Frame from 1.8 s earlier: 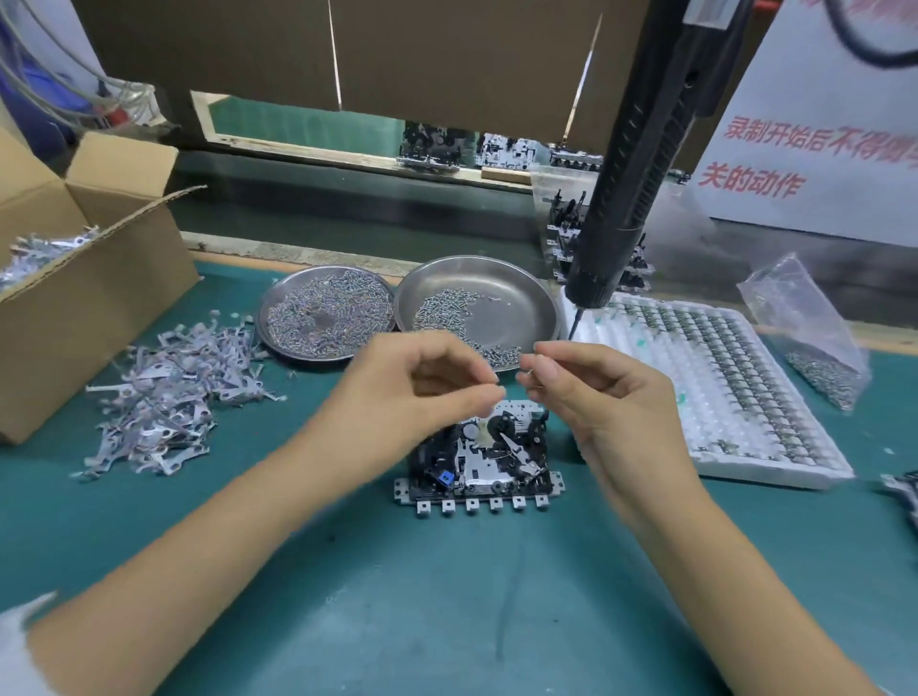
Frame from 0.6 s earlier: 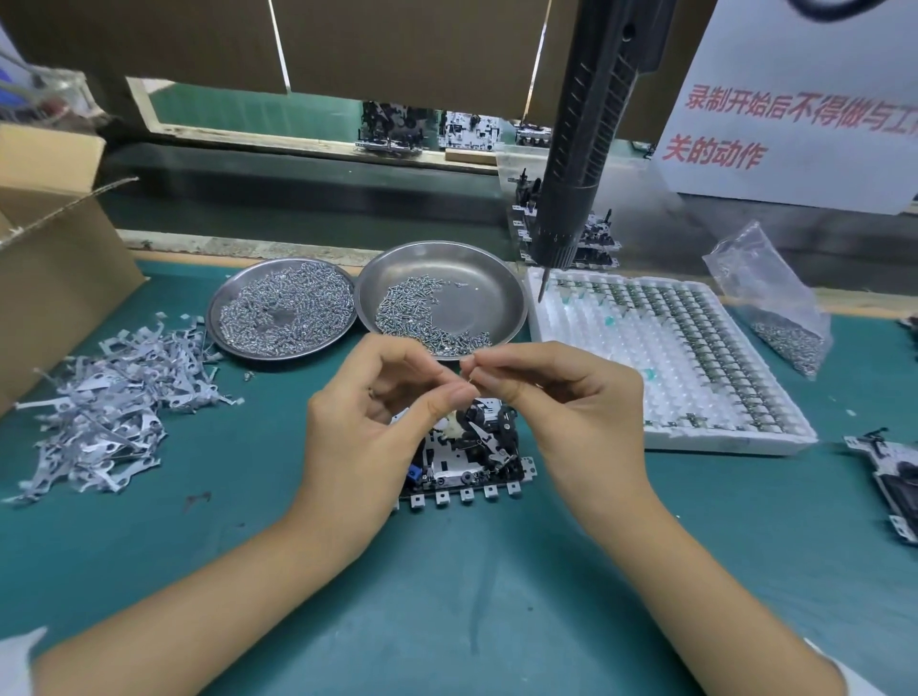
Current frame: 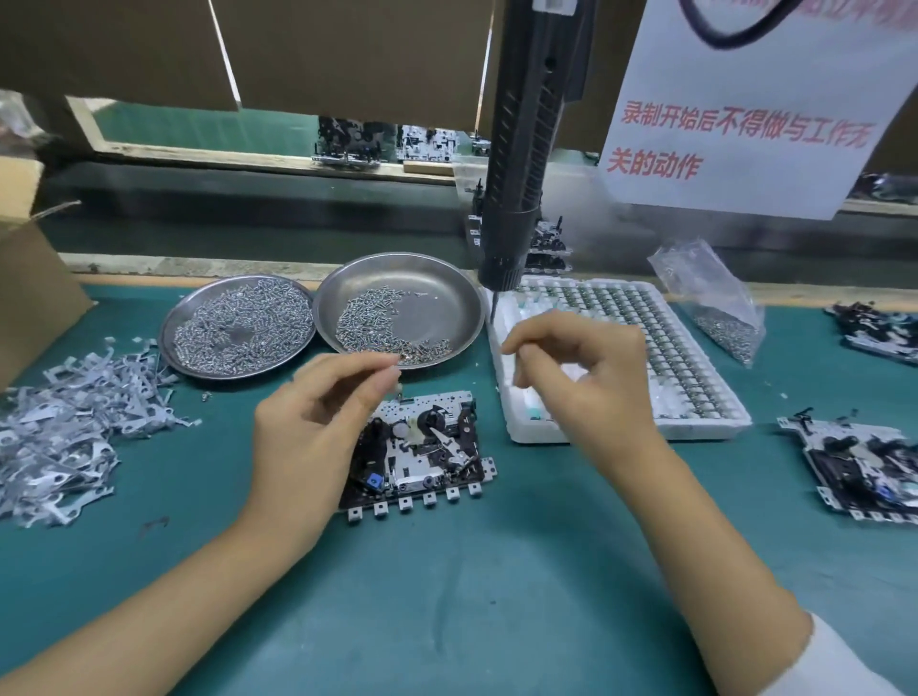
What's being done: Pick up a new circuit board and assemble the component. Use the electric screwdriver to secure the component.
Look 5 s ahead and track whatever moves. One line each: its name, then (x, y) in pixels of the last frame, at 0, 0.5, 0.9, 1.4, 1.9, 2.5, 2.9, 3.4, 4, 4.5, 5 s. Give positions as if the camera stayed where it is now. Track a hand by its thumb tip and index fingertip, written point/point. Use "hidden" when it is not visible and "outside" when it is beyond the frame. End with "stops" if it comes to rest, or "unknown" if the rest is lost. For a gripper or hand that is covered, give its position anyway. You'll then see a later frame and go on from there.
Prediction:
black electric screwdriver: (528, 122) (528, 122) (528, 122) (528, 122) (528, 122) (528, 122) (528, 122) (528, 122) (528, 122) (496, 93) (468, 208)
small silver and green component: hidden (660, 364) (581, 375) (439, 394) (438, 399) (433, 415) (416, 463) (401, 479) (417, 476) stops
left hand: (394, 377)/(398, 354) (389, 373)/(389, 356) (407, 389)/(410, 364) (426, 407)/(429, 377) (430, 410)/(435, 389) (434, 414)/(422, 373) (371, 394)/(382, 379) (393, 443)/(403, 428) (412, 490)/(416, 457) (416, 487)/(424, 464) (413, 490)/(415, 466)
right hand: (518, 349)/(491, 347) (679, 378)/(636, 360) (651, 354)/(633, 356) (443, 408)/(445, 373) (444, 409)/(435, 381) (435, 421)/(426, 393) (421, 467)/(408, 451) (417, 482)/(401, 476) (435, 458)/(415, 445) (431, 171)/(557, 71) (410, 271)/(452, 251)

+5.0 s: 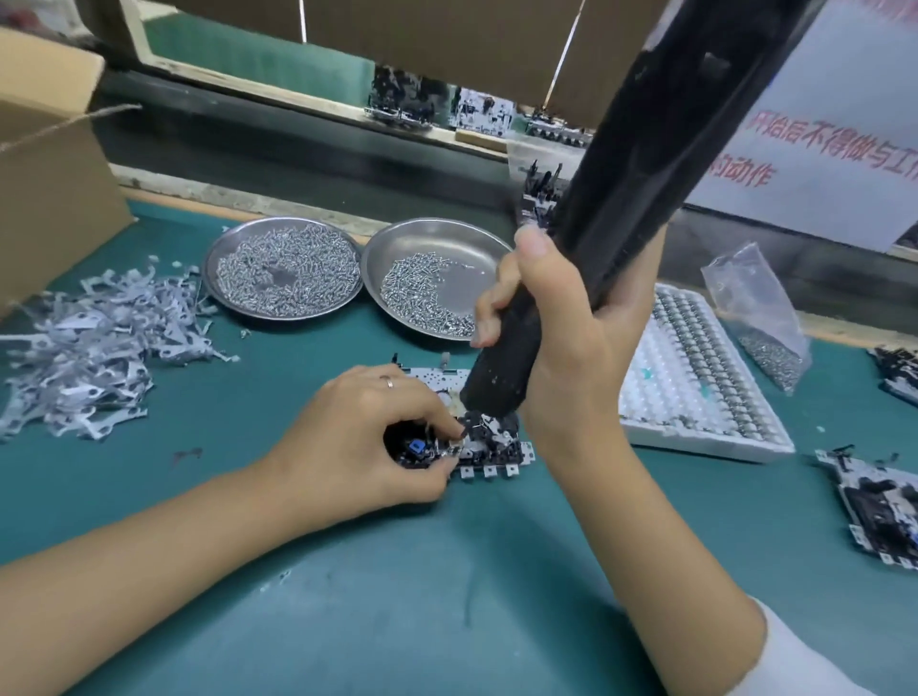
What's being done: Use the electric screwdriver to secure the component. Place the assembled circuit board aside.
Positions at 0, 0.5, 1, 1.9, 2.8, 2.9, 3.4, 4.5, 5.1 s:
black and silver circuit board assembly: (459, 426) (459, 426) (459, 426) (459, 426) (447, 429) (451, 420) (563, 543) (911, 505) (911, 505)
black and silver circuit board assembly: hidden hidden hidden hidden hidden hidden hidden (627, 225) (597, 211)
black electric screwdriver: (638, 165) (585, 216) (586, 222) (626, 228) (663, 72) stops
left hand: (455, 463)/(459, 439) (453, 460)/(451, 444) (454, 461)/(453, 447) (457, 458)/(463, 438) (388, 317)/(406, 322) (371, 306)/(396, 310) (373, 318)/(397, 321) (395, 334)/(417, 329) (572, 233)/(560, 199)
right hand: (513, 233)/(565, 218) (483, 258)/(537, 249) (480, 264)/(533, 253) (523, 263)/(569, 247) (374, 464)/(382, 416) (360, 479)/(363, 435) (540, 664)/(518, 638) (668, 487)/(637, 456) (499, 392)/(484, 381)

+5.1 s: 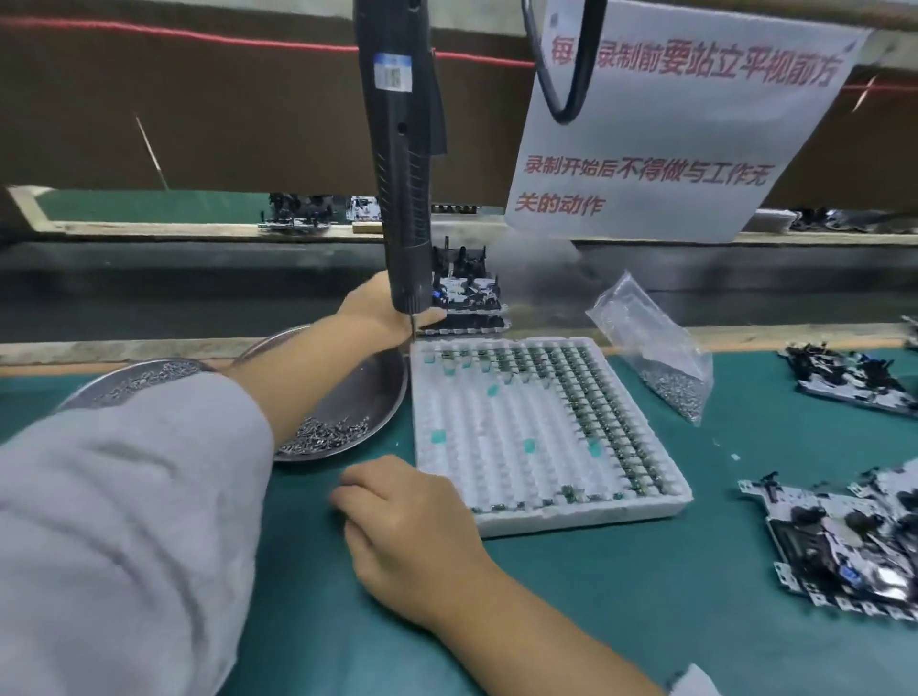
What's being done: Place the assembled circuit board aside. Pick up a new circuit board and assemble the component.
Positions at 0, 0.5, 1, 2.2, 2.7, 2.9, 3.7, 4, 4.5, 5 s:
black and silver circuit board assembly: (459, 284) (377, 237) (194, 582) (266, 585) stops
small flat metal lever: hidden hidden hidden hidden outside (86, 517) (285, 574) (283, 595) (275, 609) (280, 604)
left hand: (442, 309)/(429, 278) (325, 256)/(332, 249) (67, 638)/(110, 563) (7, 541)/outside outside (60, 538)/(44, 547) (250, 591)/(263, 571) (254, 600)/(259, 582) (245, 620)/(274, 581) (146, 427)/(156, 401)
right hand: (357, 509)/(344, 499) (360, 495)/(323, 442) (365, 482)/(342, 423) (281, 639)/(258, 564) (278, 640)/(258, 569) (260, 606)/(246, 537) (300, 566)/(281, 547) (295, 603)/(280, 584) (315, 558)/(298, 552) (323, 540)/(307, 536)

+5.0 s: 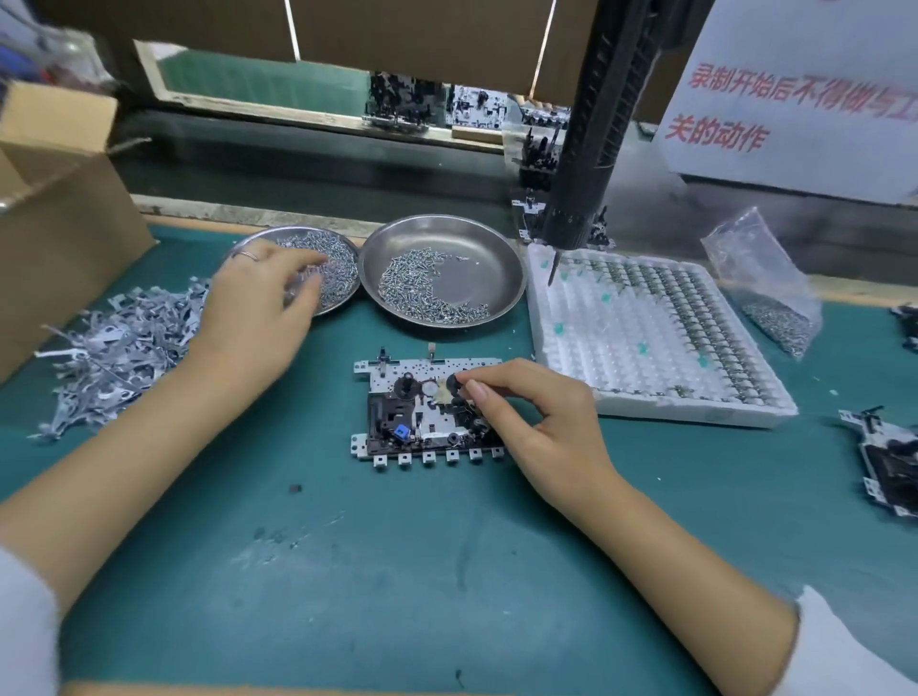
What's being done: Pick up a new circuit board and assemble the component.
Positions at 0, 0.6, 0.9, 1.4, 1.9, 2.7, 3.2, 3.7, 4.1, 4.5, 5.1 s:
left hand: (318, 276)/(321, 257) (300, 270)/(303, 261) (308, 275)/(308, 263) (305, 284)/(309, 282) (296, 287)/(299, 283) (394, 299)/(395, 282) (413, 315)/(414, 293) (449, 323)/(440, 287) (451, 327)/(437, 293) (448, 327)/(437, 298) (437, 316)/(444, 291)
right hand: (475, 386)/(459, 382) (473, 387)/(456, 384) (474, 387)/(455, 382) (474, 387)/(455, 384) (464, 296)/(454, 274) (471, 305)/(462, 288) (462, 296)/(458, 262) (455, 313)/(457, 288) (457, 315)/(460, 290) (454, 317)/(459, 292) (474, 291)/(463, 279)

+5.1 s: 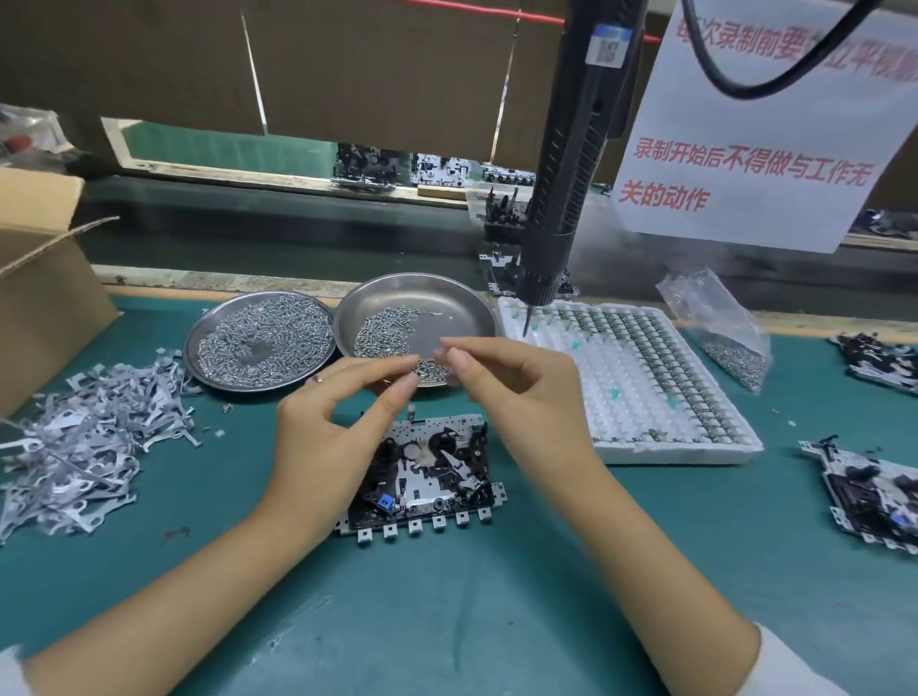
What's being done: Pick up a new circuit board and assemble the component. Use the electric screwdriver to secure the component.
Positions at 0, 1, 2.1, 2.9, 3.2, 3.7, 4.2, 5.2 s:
black electric screwdriver: (577, 129) (577, 129) (577, 129) (577, 129) (577, 129) (577, 129) (577, 129) (555, 122)
small silver and green component: hidden (657, 381) (456, 417) (451, 427) (439, 453) (416, 500) (416, 502) (423, 495)
left hand: (415, 382)/(421, 357) (411, 384)/(409, 370) (448, 422)/(453, 404) (459, 430)/(452, 382) (430, 449)/(427, 401) (382, 412)/(403, 423) (417, 513)/(409, 476) (432, 519)/(435, 487)
right hand: (450, 355)/(439, 345) (686, 381)/(647, 373) (457, 433)/(454, 402) (454, 433)/(445, 413) (445, 463)/(434, 441) (423, 498)/(415, 494) (427, 504)/(414, 487) (497, 181)/(588, 92)

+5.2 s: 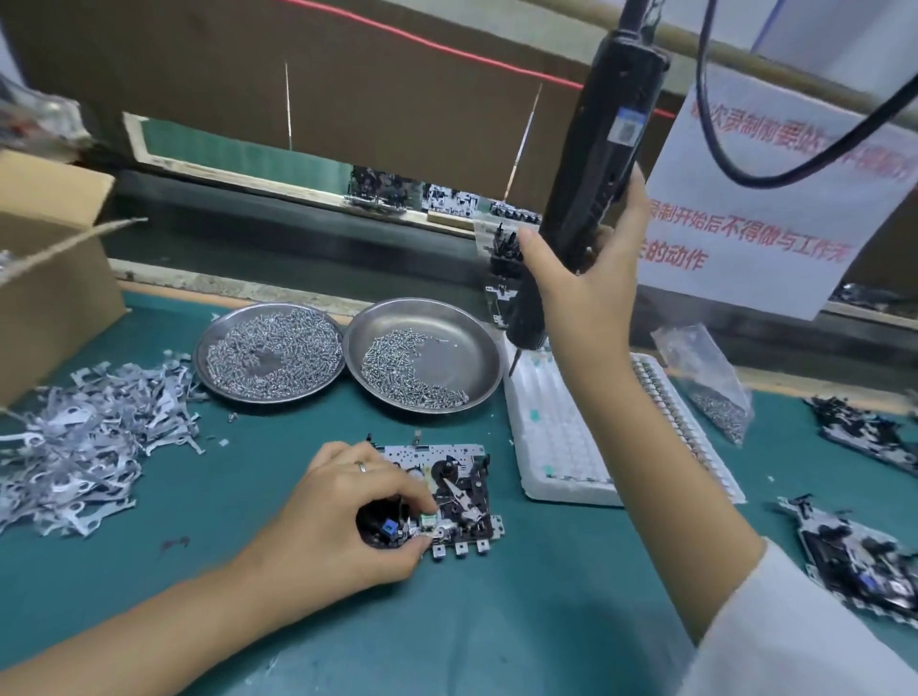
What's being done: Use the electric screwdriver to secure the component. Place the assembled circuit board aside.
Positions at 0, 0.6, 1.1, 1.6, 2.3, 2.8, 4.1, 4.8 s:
black and silver circuit board assembly: (427, 501) (427, 501) (427, 501) (427, 501) (427, 501) (427, 501) (786, 580) (916, 588)
black electric screwdriver: (588, 187) (553, 302) (545, 319) (547, 318) (586, 312) (561, 305) (573, 186) (573, 186)
left hand: (436, 549)/(442, 517) (433, 546)/(433, 517) (432, 544)/(429, 520) (433, 544)/(425, 522) (435, 543)/(440, 519) (432, 541)/(433, 514) (327, 381)/(351, 382) (390, 374)/(395, 355)
right hand: (528, 231)/(618, 163) (458, 351)/(492, 352) (453, 355)/(489, 361) (452, 362)/(490, 364) (482, 350)/(518, 342) (472, 353)/(510, 346) (731, 645)/(724, 612) (487, 499)/(474, 468)

